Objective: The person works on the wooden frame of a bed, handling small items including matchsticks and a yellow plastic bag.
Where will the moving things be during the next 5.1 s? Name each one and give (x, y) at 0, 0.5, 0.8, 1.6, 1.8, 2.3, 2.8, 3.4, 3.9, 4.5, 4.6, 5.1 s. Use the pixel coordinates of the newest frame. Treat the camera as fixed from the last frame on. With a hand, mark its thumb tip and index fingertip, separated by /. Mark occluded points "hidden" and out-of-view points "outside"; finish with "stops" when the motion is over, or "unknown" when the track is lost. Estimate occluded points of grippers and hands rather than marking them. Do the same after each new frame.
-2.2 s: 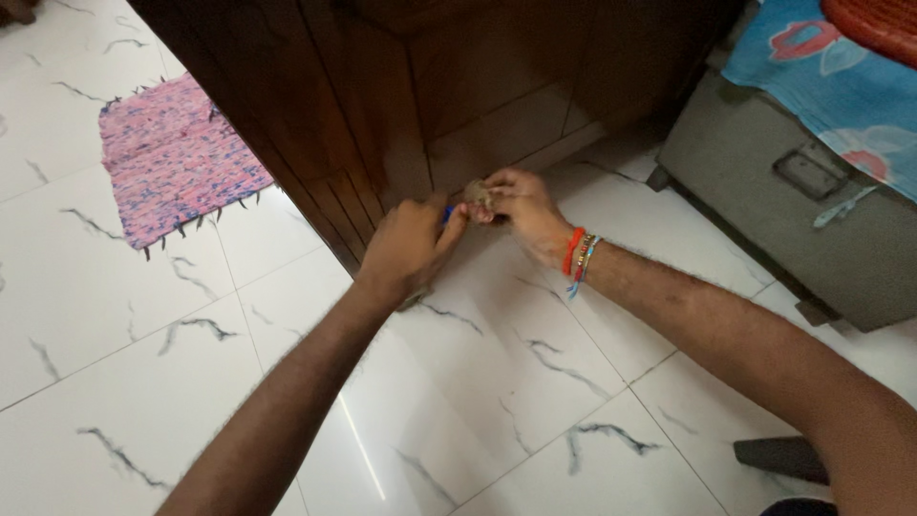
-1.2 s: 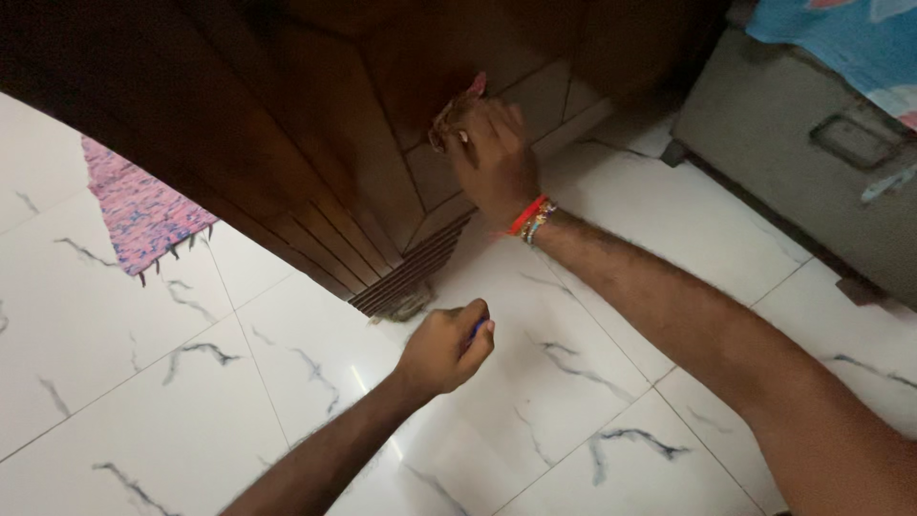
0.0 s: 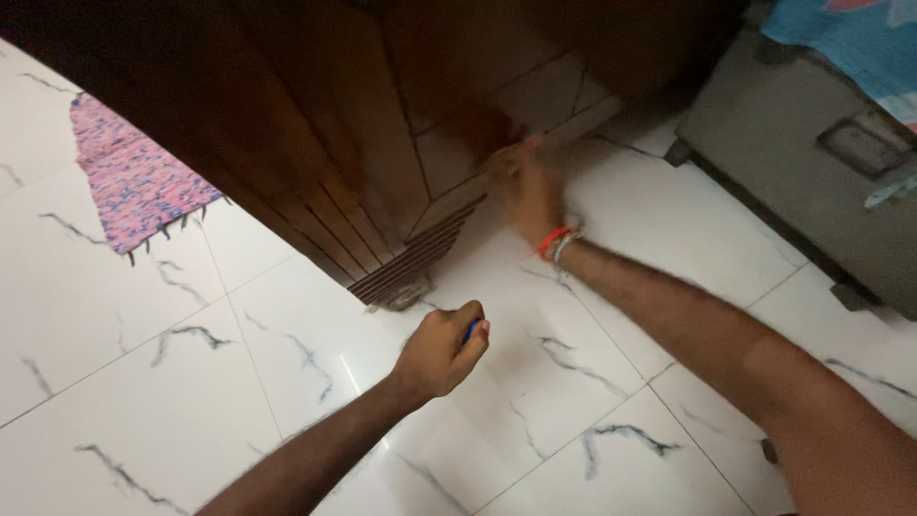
small crumpled beige and pink rag: (509, 155) (495, 119) (485, 134) (509, 115) (538, 139) (534, 133) (605, 77) (586, 86) (628, 72) (616, 68) (653, 40) (627, 86)
small bottle with blue cap: (470, 331) (474, 332) (473, 331) (436, 167) (430, 172) (420, 186) (413, 203) (416, 213) (415, 212) (415, 224) (415, 229) (419, 213)
left hand: (485, 326)/(473, 339) (491, 328)/(479, 338) (486, 328)/(474, 338) (455, 149)/(454, 176) (447, 153)/(446, 181) (438, 167)/(433, 203) (429, 188)/(425, 225) (431, 201)/(427, 236) (430, 201)/(426, 236) (429, 212)/(430, 245) (431, 218)/(432, 250) (430, 207)/(439, 238)
right hand: (496, 151)/(496, 145) (499, 119)/(504, 118) (498, 134)/(501, 133) (518, 118)/(521, 114) (546, 127)/(541, 130) (538, 141)/(539, 131) (603, 74)/(610, 76) (596, 81)/(603, 77) (632, 59)/(635, 69) (622, 76)/(631, 72) (652, 47)/(657, 49) (639, 67)/(638, 75)

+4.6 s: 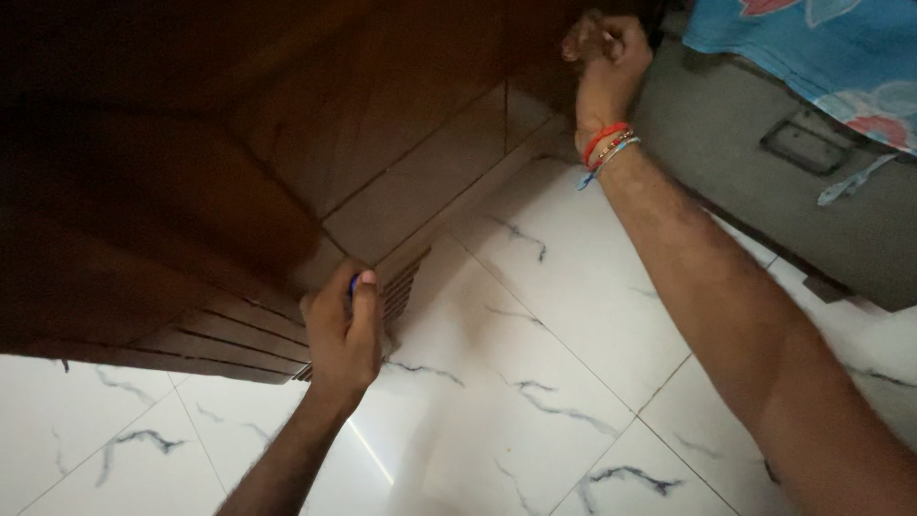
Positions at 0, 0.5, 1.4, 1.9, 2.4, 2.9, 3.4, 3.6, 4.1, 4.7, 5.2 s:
small crumpled beige and pink rag: (585, 37) (569, 87) outside (458, 212) (378, 285) (385, 319) (395, 333) (397, 334) (409, 343) (401, 321) (387, 298)
small bottle with blue cap: (352, 288) (356, 271) (371, 277) (395, 277) (343, 318) (331, 352) (346, 358) (355, 354) (347, 352) (339, 350) (321, 345)
left hand: (367, 274)/(376, 306) (366, 263)/(382, 292) (379, 274)/(398, 300) (406, 271)/(412, 281) (355, 317)/(358, 315) (353, 360)/(345, 364) (382, 364)/(367, 370) (386, 359)/(372, 366) (377, 344)/(376, 364) (353, 347)/(355, 336) (338, 339)/(341, 352)
right hand: (586, 44)/(590, 46) (577, 66)/(577, 75) outside (462, 210)/(456, 207) (385, 280)/(369, 277) (395, 305)/(379, 309) (395, 313)/(383, 329) (399, 313)/(386, 328) (399, 312)/(391, 331) (408, 303)/(395, 310) (387, 290)/(377, 289)

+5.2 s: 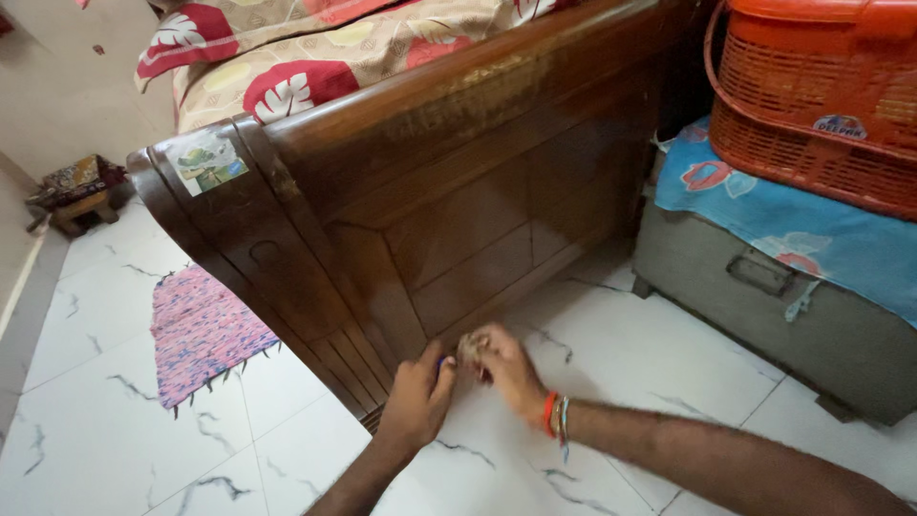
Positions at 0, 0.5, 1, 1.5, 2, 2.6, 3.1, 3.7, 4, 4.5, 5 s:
small crumpled beige and pink rag: (471, 351) (467, 200) (491, 214) (545, 166) (564, 201) (623, 173) (650, 162) (630, 230) (562, 290) (483, 343) (483, 327)
small bottle with blue cap: (440, 364) (370, 329) (346, 304) (348, 305) (366, 304) (392, 335) (399, 329) (415, 321) (429, 322) (431, 334) (422, 337)
left hand: (451, 359)/(448, 373) (384, 319)/(378, 340) (357, 297)/(368, 312) (355, 300)/(371, 315) (375, 298)/(390, 312) (398, 328)/(411, 343) (407, 326)/(421, 342) (422, 315)/(434, 331) (436, 318)/(441, 335) (437, 327)/(440, 340) (428, 329)/(430, 347)
right hand: (473, 346)/(466, 346) (467, 215)/(466, 202) (481, 219)/(480, 211) (546, 168)/(547, 157) (567, 196)/(565, 185) (620, 168)/(623, 157) (652, 159)/(654, 155) (637, 223)/(628, 230) (571, 287)/(562, 283) (485, 339)/(487, 335) (479, 337)/(477, 337)

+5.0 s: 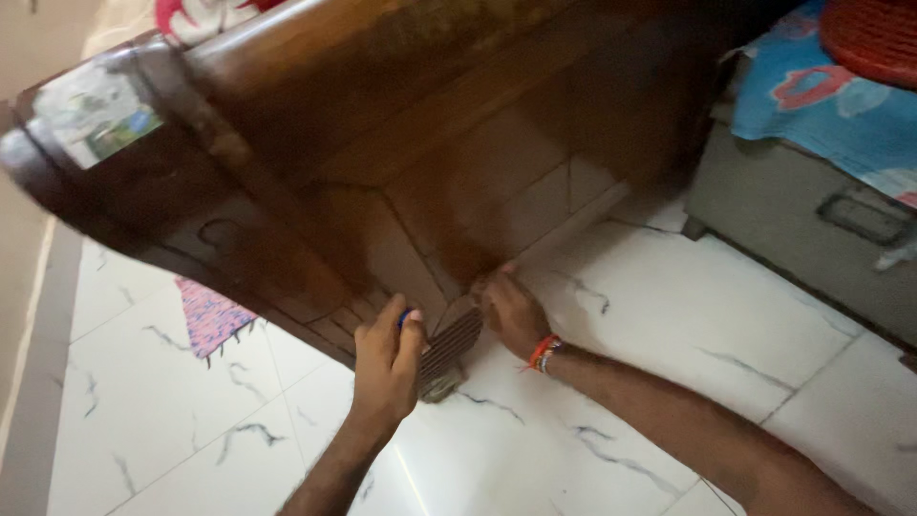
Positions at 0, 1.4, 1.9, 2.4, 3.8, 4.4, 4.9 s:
small crumpled beige and pink rag: (487, 287) (568, 257) (591, 240) (607, 249) (621, 46) hidden hidden
small bottle with blue cap: (405, 320) (491, 293) (560, 288) (563, 280) (421, 72) hidden hidden
left hand: (413, 311)/(416, 331) (504, 290)/(501, 307) (574, 288)/(556, 279) (578, 279)/(559, 276) (437, 70)/(427, 69) unknown
right hand: (482, 299)/(480, 299) (561, 262)/(564, 251) (586, 238)/(591, 241) (611, 239)/(612, 246) (627, 51)/(617, 51) unknown

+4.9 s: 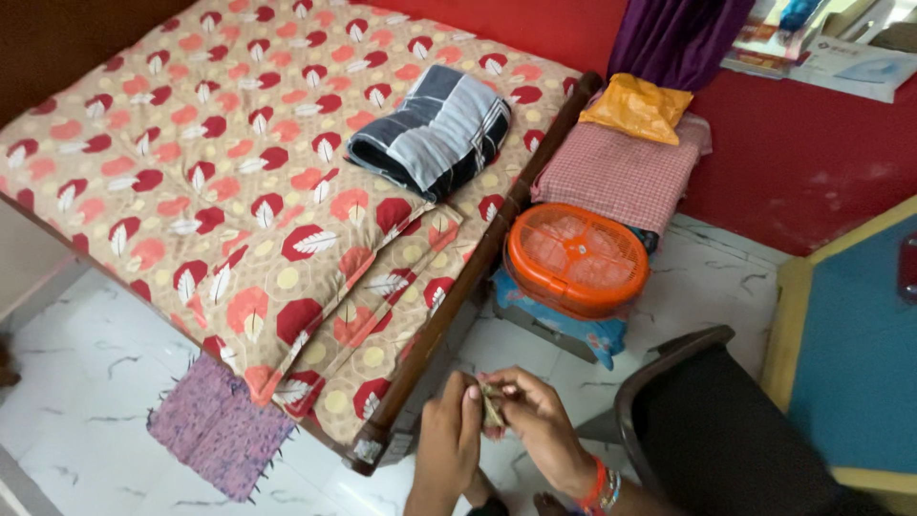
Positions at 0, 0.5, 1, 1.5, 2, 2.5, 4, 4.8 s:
small crumpled beige and pink rag: (491, 406) (473, 353) (519, 242) (520, 224) (489, 230) (487, 240) (494, 268) (484, 239)
small bottle with blue cap: hidden hidden hidden (492, 196) (476, 209) (475, 200) (481, 253) (484, 241)
left hand: (474, 386)/(480, 399) (465, 324)/(451, 324) (512, 216)/(504, 219) (476, 183)/(494, 198) (464, 196)/(477, 213) (464, 189)/(477, 202) (483, 249)/(481, 254) (486, 236)/(488, 242)
right hand: (499, 396)/(483, 380) (482, 345)/(471, 323) (525, 236)/(514, 227) (520, 222)/(519, 221) (490, 229)/(491, 227) (485, 244)/(485, 241) (491, 264)/(493, 264) (485, 237)/(483, 238)

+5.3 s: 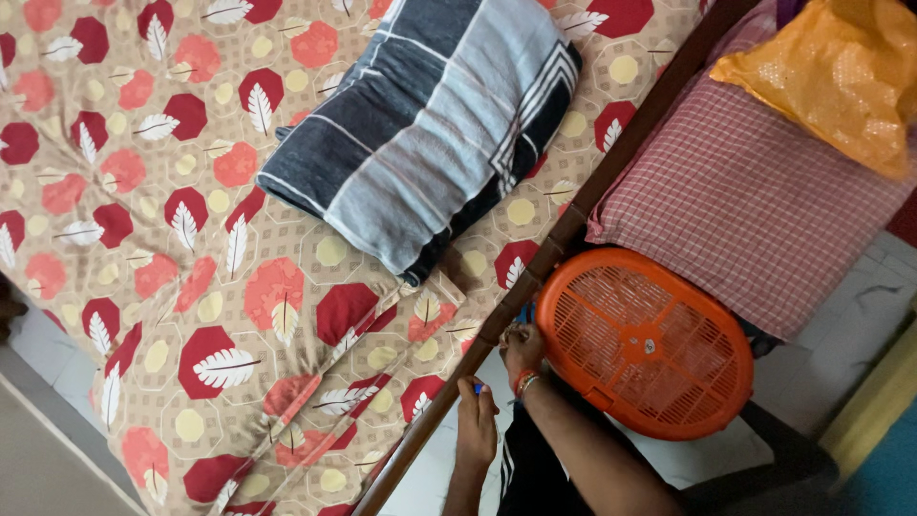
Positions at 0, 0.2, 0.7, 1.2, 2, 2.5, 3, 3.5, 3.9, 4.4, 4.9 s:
small crumpled beige and pink rag: (509, 337) (510, 338) (493, 323) (511, 299) (516, 327) (574, 406) (648, 449) (673, 482) (668, 503) stops
small bottle with blue cap: (477, 388) (475, 386) (471, 387) (466, 392) (470, 392) (546, 447) (627, 457) hidden hidden hidden hidden
left hand: (483, 385)/(487, 389) (481, 384)/(486, 388) (476, 388)/(483, 390) (471, 391)/(477, 394) (476, 389)/(480, 393) (562, 458)/(571, 426) (646, 475)/(630, 469) (670, 500)/(637, 490) outside/(626, 495) outside outside
right hand: (508, 329)/(509, 331) (505, 327)/(506, 332) (491, 323)/(492, 322) (514, 309)/(510, 297) (515, 322)/(514, 334) (594, 412)/(576, 375) (661, 455)/(626, 427) (679, 484)/(648, 465) (677, 508)/(646, 488) stops

